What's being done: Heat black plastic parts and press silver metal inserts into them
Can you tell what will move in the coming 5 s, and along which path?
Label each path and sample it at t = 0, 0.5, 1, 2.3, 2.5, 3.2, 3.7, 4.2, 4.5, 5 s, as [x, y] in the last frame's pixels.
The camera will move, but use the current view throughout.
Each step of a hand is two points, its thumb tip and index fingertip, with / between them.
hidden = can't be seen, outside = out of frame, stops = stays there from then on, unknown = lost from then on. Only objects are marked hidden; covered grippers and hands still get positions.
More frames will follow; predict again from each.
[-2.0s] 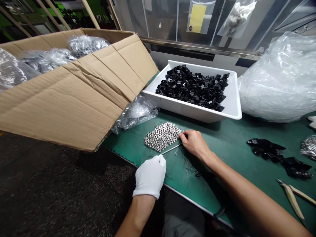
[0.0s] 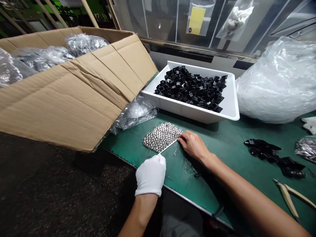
metal hex key: [168, 146] [169, 146] [168, 147] [171, 144] [171, 144] [175, 141] [175, 146] [174, 147] [179, 148] [181, 160]
left hand: [158, 162]/[157, 161] [159, 162]/[157, 162] [158, 162]/[157, 162] [164, 155]/[162, 163] [164, 155]/[162, 163] [171, 153]/[169, 160] [167, 155]/[167, 165] [167, 155]/[167, 165] [168, 157]/[166, 165] [168, 169]/[170, 164]
right hand: [180, 139]/[179, 140] [179, 136]/[176, 135] [179, 136]/[179, 138] [181, 137]/[181, 137] [181, 137]/[181, 137] [182, 132]/[183, 133] [181, 129]/[181, 129] [180, 128]/[179, 128] [189, 137]/[186, 136] [193, 162]/[189, 161]

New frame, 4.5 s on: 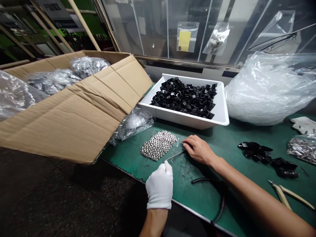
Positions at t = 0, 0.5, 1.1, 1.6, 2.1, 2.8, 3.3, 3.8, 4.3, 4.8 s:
metal hex key: [176, 155] [178, 167] [188, 186] [232, 210] [202, 210] [148, 162] [149, 159] [149, 157] stops
left hand: [165, 164]/[165, 172] [166, 177]/[169, 171] [177, 189]/[175, 195] unknown
right hand: [185, 144]/[182, 143] [189, 169]/[185, 168] [205, 188]/[202, 193] [252, 222]/[245, 225] [218, 223]/[209, 216] [159, 171]/[158, 169] [160, 166]/[159, 165] [161, 164]/[160, 164] [161, 162]/[161, 164] [161, 161]/[161, 164]

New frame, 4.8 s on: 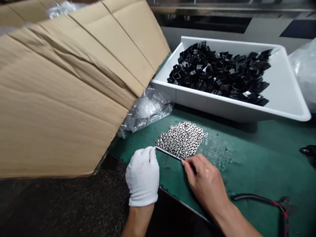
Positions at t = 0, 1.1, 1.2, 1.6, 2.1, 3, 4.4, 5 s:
metal hex key: [168, 153] [194, 165] [191, 162] [191, 158] [194, 160] [237, 157] hidden [237, 157]
cluster of silver metal inserts: [181, 140] [186, 142] [186, 142] [185, 140] [182, 139] [186, 136] [185, 137] [188, 137]
left hand: [153, 151]/[152, 151] [181, 178]/[179, 179] [178, 174]/[178, 175] [177, 168]/[178, 173] [178, 164]/[174, 170] [202, 155]/[198, 128] [194, 153]/[177, 126] [198, 155]/[179, 128]
right hand: [187, 163]/[186, 166] [213, 159]/[210, 161] [208, 155]/[208, 156] [207, 151]/[206, 153] [210, 156]/[212, 158] [261, 160]/[259, 162] [197, 156]/[196, 120] [253, 161]/[247, 158]

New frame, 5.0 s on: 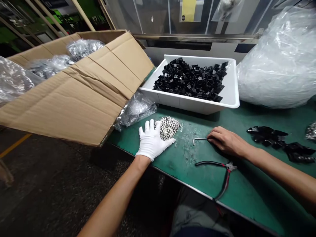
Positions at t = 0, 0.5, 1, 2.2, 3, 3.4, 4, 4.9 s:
metal hex key: [201, 139] [174, 146] [168, 145] [167, 140] [167, 138] [167, 137] [168, 135] [167, 134]
left hand: [173, 139]/[160, 121] [171, 153]/[164, 149] [156, 150]/[154, 154] [155, 146]/[154, 152] [155, 144]/[154, 149] [155, 142]/[154, 148] [153, 140]/[154, 146] [153, 138]/[154, 143]
right hand: [211, 140]/[209, 139] [180, 143]/[183, 146] [182, 145]/[185, 146] [179, 136]/[181, 138] [179, 134]/[181, 136] [179, 133]/[181, 135] [179, 131]/[181, 133] [179, 130]/[181, 131]

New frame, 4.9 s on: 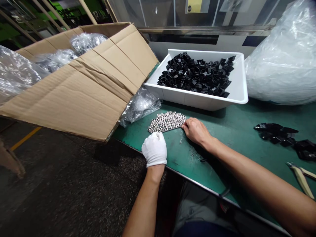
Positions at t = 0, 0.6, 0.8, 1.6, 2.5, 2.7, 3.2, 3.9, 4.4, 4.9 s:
metal hex key: [172, 130] [172, 129] [173, 129] [172, 134] [154, 135] [154, 134] [154, 132] [163, 134] [186, 126] [184, 126]
left hand: [158, 134]/[158, 139] [158, 134]/[158, 138] [159, 134]/[159, 139] [162, 138]/[160, 142] [141, 133]/[141, 136] [142, 131]/[142, 135] [143, 129]/[142, 134] [151, 136]/[150, 141] [181, 135]/[178, 140] [180, 134]/[178, 137]
right hand: [183, 126]/[185, 127] [184, 125]/[185, 127] [184, 126]/[186, 128] [183, 127]/[179, 125] [163, 139]/[168, 141] [163, 138]/[168, 140] [165, 136]/[168, 138] [175, 134]/[178, 135] [195, 121]/[195, 119] [193, 119]/[193, 118]

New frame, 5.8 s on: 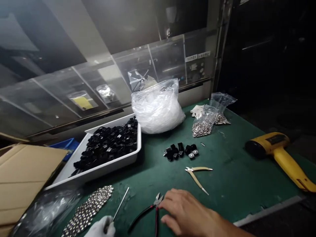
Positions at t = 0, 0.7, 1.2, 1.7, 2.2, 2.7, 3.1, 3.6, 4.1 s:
metal hex key: [121, 203] [233, 172] [247, 180] stops
red and black cutting pliers: [152, 211] [152, 211] [150, 212] [136, 226] [155, 225] [167, 227] [167, 230] [165, 234] [165, 236]
black plastic part: hidden hidden hidden [175, 158] [166, 188] [168, 201] [168, 203] [168, 207] [169, 208]
left hand: [109, 223]/[110, 231] [166, 214]/[154, 188] [148, 223]/[151, 216] [130, 225]/[142, 218] outside/[162, 227] outside/[172, 225] outside/[174, 233] outside outside/[164, 234]
right hand: [164, 221]/[160, 211] [237, 177]/[233, 174] [207, 174]/[205, 169] [174, 161]/[174, 160] [169, 184]/[165, 181] [169, 210]/[174, 198] [169, 217]/[174, 203] [169, 221]/[174, 208] [169, 222]/[175, 209]

